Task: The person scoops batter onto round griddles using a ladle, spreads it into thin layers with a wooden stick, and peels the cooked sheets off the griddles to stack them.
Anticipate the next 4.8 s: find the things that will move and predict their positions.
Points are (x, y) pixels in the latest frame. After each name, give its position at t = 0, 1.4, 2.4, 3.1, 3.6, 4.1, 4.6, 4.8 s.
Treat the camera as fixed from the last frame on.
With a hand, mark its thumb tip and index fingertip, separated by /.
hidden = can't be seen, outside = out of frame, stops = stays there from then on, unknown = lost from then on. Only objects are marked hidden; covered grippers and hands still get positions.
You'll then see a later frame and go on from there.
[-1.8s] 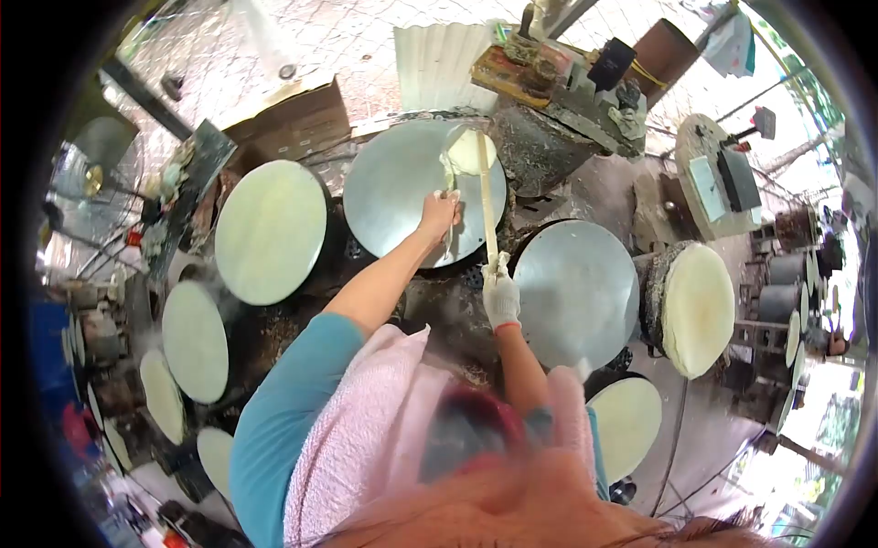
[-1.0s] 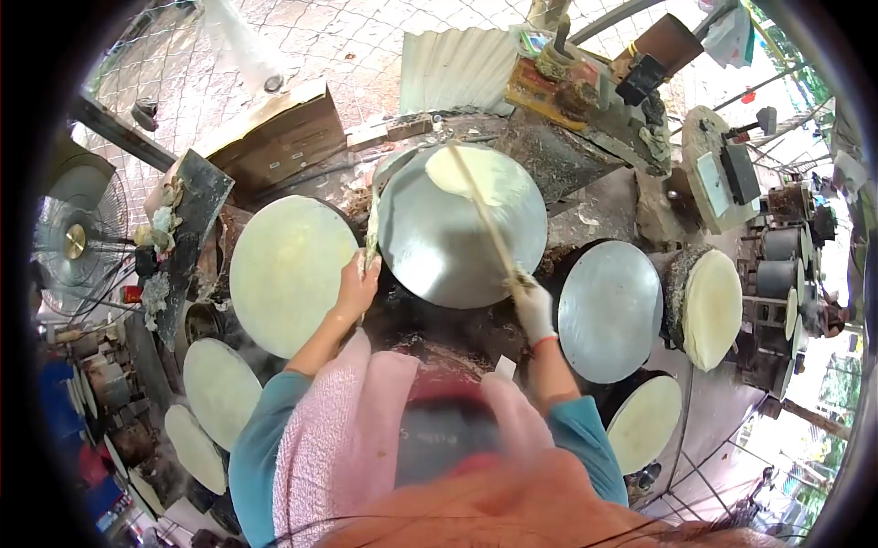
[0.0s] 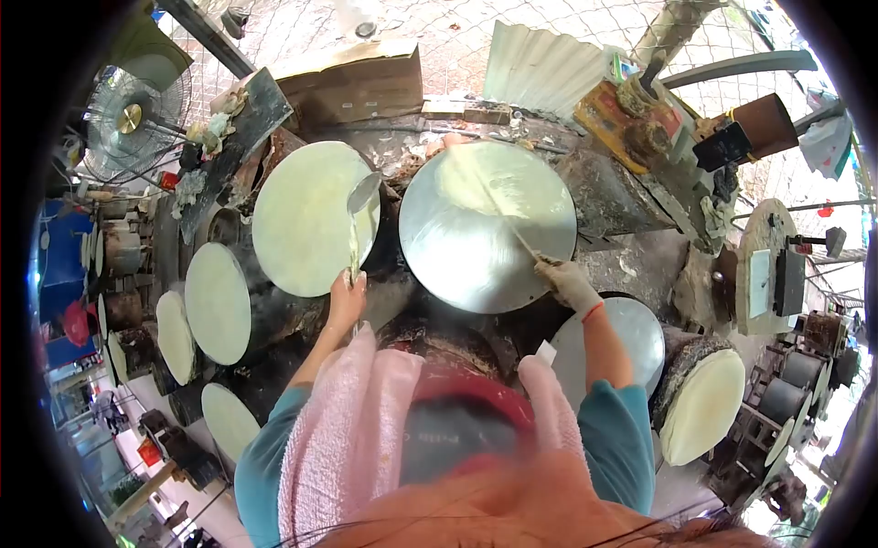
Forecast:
metal ladle: (354, 240) (359, 257) (328, 276) (347, 290) (370, 294) (506, 215) (450, 253) (454, 249)
long flat wooden stick: (503, 222) (441, 265) (480, 297) (536, 239) (554, 301) (530, 308) (459, 314) (474, 325)
left hand: (361, 274)/(358, 284) (336, 292)/(338, 280) (329, 319)/(330, 319) (351, 334)/(351, 335) (371, 333)/(369, 335) (507, 226)/(500, 234) (458, 260)/(454, 266) (442, 249)/(433, 248)
right hand: (541, 272)/(538, 266) (421, 305)/(417, 307) (470, 325)/(466, 332) (538, 300)/(557, 291) (523, 343)/(533, 331) (522, 363)/(524, 351) (446, 334)/(443, 330) (468, 346)/(461, 340)

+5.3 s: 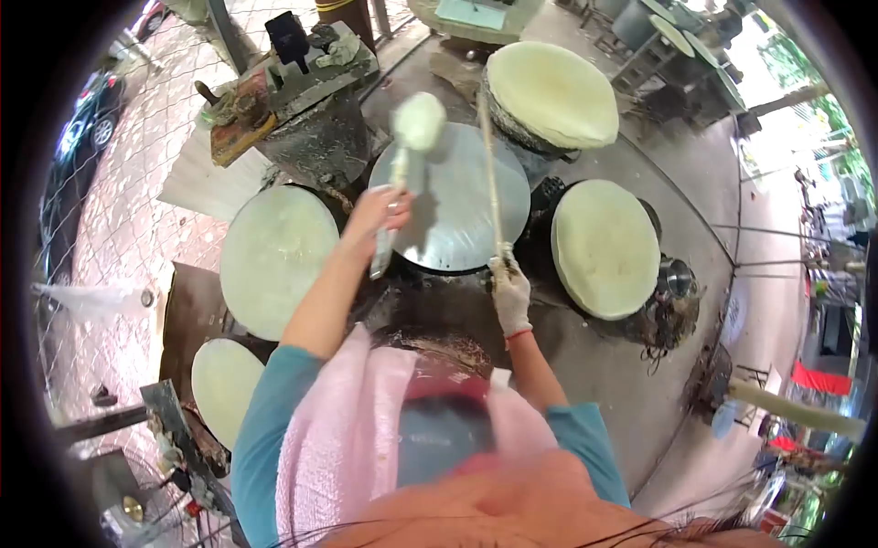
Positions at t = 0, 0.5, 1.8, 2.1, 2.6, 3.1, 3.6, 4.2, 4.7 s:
metal ladle: (399, 170) (380, 145) (337, 247) (345, 263) (347, 260) (381, 241) (392, 279) (316, 328) (368, 327)
long flat wooden stick: (492, 192) (482, 189) (471, 165) (494, 162) (448, 179) (453, 195) (454, 223) (454, 250) (448, 250)
left hand: (404, 186)/(411, 197) (403, 178)/(399, 178) (365, 272)/(369, 281) (370, 285)/(374, 294) (367, 282)/(363, 293) (383, 275)/(374, 280) (392, 325)/(383, 318) (342, 361)/(340, 360) (398, 361)/(398, 363)
right hand: (494, 261)/(498, 248) (499, 241)/(497, 238) (514, 192)/(509, 194) (518, 176)/(512, 176) (511, 184)/(502, 182) (513, 201)/(504, 200) (464, 260)/(464, 270) (453, 272)/(449, 286) (497, 285)/(503, 286)

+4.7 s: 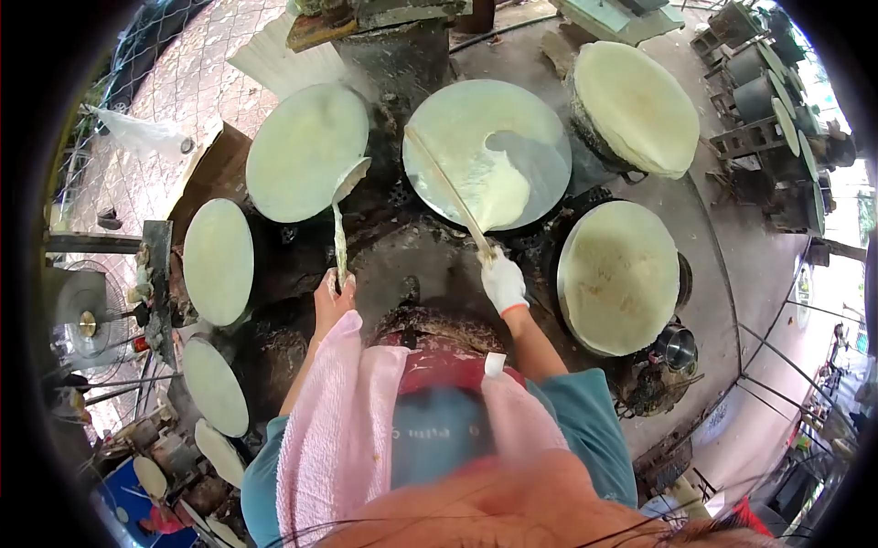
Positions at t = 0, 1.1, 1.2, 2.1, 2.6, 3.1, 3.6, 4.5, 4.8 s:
metal ladle: (339, 233) (365, 219) (376, 216) (399, 131) (481, 105) (430, 154) (402, 122) (352, 185) (342, 217)
long flat wooden stick: (456, 200) (566, 183) (513, 218) (527, 210) (504, 183) (494, 219) (493, 223) (672, 150) (794, 93)
thin round cooked sheet: (619, 278) (619, 278) (619, 278) (619, 278) (619, 278) (619, 278) (619, 278) (696, 196) (692, 99)
left hand: (351, 277)/(350, 280) (377, 266)/(375, 269) (388, 257)/(385, 262) (394, 165)/(387, 171) (478, 117)/(470, 122) (434, 166)/(432, 169) (381, 143)/(393, 156) (341, 201)/(354, 210) (335, 234)/(350, 240)
right hand: (487, 255)/(494, 260) (548, 223)/(559, 214) (515, 248)/(514, 239) (516, 246)/(510, 249) (509, 250)/(509, 244) (474, 247)/(472, 247) (489, 255)/(496, 252) (734, 195)/(734, 173) (776, 109)/(778, 106)

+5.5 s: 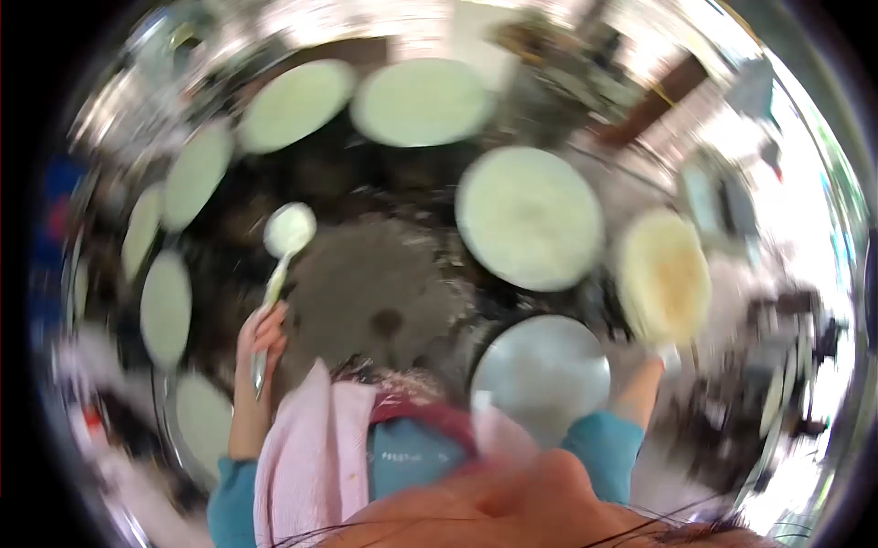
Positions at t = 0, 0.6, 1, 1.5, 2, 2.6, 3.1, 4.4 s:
metal ladle: (274, 285) (199, 447) (207, 426) (238, 467) (160, 527) (173, 439) (504, 460) (505, 323)
long flat wooden stick: (450, 359) (261, 347) (250, 392) (263, 460) (230, 451) (346, 413) (552, 479) (576, 427)
left hand: (264, 304)/(263, 319) (211, 460)/(214, 461) (212, 434)/(215, 437) (239, 467)/(244, 469) (168, 532)/(171, 533) (177, 447)/(189, 455) (498, 463)/(491, 472) (484, 347)/(480, 352)
right hand: (662, 335)/(661, 337) (305, 398)/(299, 371) (286, 434)/(277, 412) (296, 480)/(298, 471) (296, 497)/(287, 480) (360, 474)/(365, 463) (502, 508)/(516, 503) (538, 463)/(538, 455)

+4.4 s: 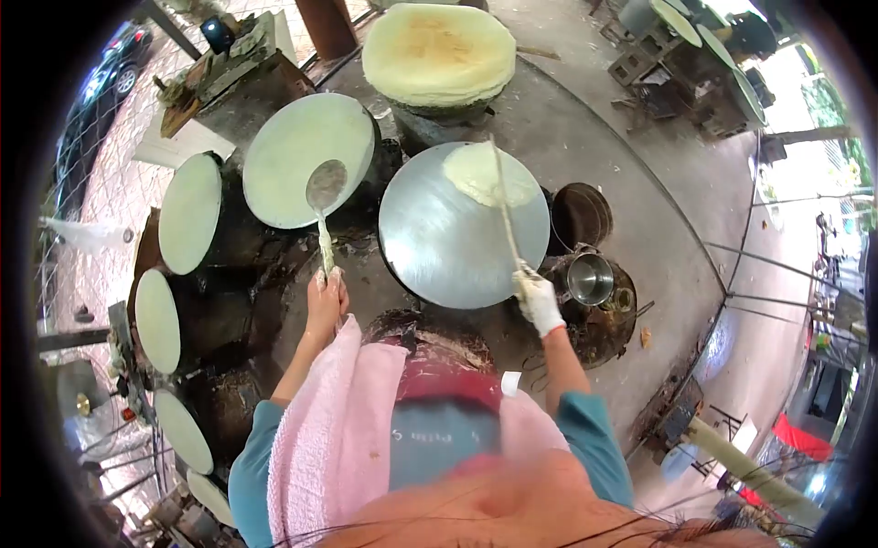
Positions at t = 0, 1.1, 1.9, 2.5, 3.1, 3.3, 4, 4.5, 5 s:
metal ladle: (324, 240) (339, 280) (371, 246) (391, 313) (276, 339) (293, 346) (350, 353) (358, 358) (416, 282)
long flat wooden stick: (506, 212) (491, 191) (486, 215) (492, 273) (434, 310) (470, 275) (481, 281) (499, 199) (549, 272)
left hand: (336, 269)/(343, 275) (358, 304)/(360, 315) (372, 280)/(361, 282) (382, 346)/(376, 341) (293, 368)/(296, 371) (312, 372)/(314, 375) (372, 378)/(373, 388) (380, 385)/(381, 396) (428, 305)/(425, 315)
right hand: (520, 275)/(516, 268) (537, 234)/(531, 226) (533, 240)/(528, 230) (488, 322)/(482, 327) (428, 319)/(425, 330) (476, 321)/(484, 325) (517, 333)/(523, 322) (523, 254)/(533, 232) (553, 312)/(548, 308)

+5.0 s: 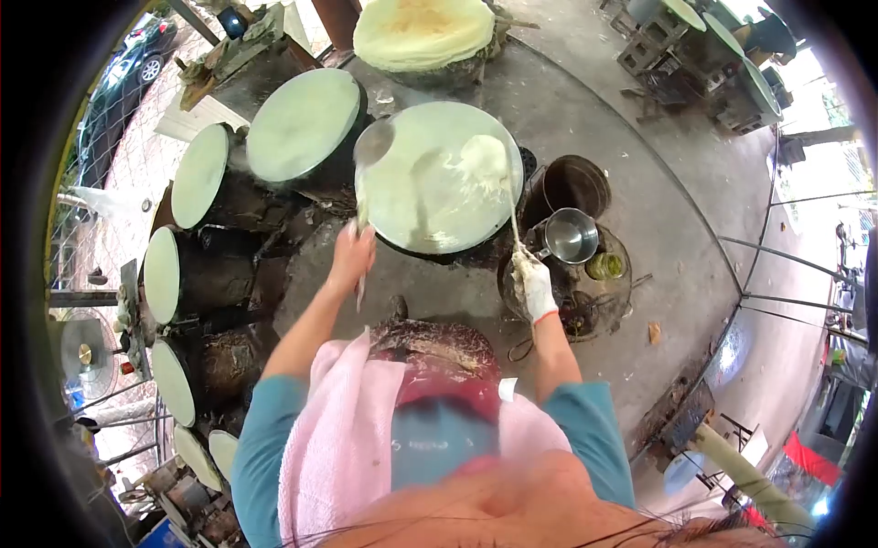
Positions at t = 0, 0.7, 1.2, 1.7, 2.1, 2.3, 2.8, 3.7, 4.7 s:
metal ladle: (362, 203) (407, 201) (320, 212) (181, 318) (147, 383) (157, 399) (165, 442) (205, 491) (254, 533)
long flat wooden stick: (513, 212) (465, 226) (458, 212) (389, 234) (182, 302) (165, 325) (166, 338) (185, 399) (153, 504)
thin round cooked sheet: (173, 382) (173, 382) (173, 382) (173, 382) (173, 382) (173, 382) (173, 382) (173, 382) (179, 482)
left hand: (374, 227)/(369, 236) (413, 209)/(414, 213) (313, 230)/(324, 238) (185, 324)/(189, 324) (149, 384)/(154, 383) (161, 403)/(161, 398) (170, 448)/(164, 440) (210, 493)/(201, 487) (257, 533)/(251, 529)
right hand: (518, 255)/(514, 252) (459, 270)/(456, 269) (470, 259)/(470, 254) (390, 275)/(399, 262) (204, 301)/(202, 288) (178, 313)/(174, 302) (168, 308)/(162, 307) (164, 376)/(164, 390) (152, 491)/(151, 490)

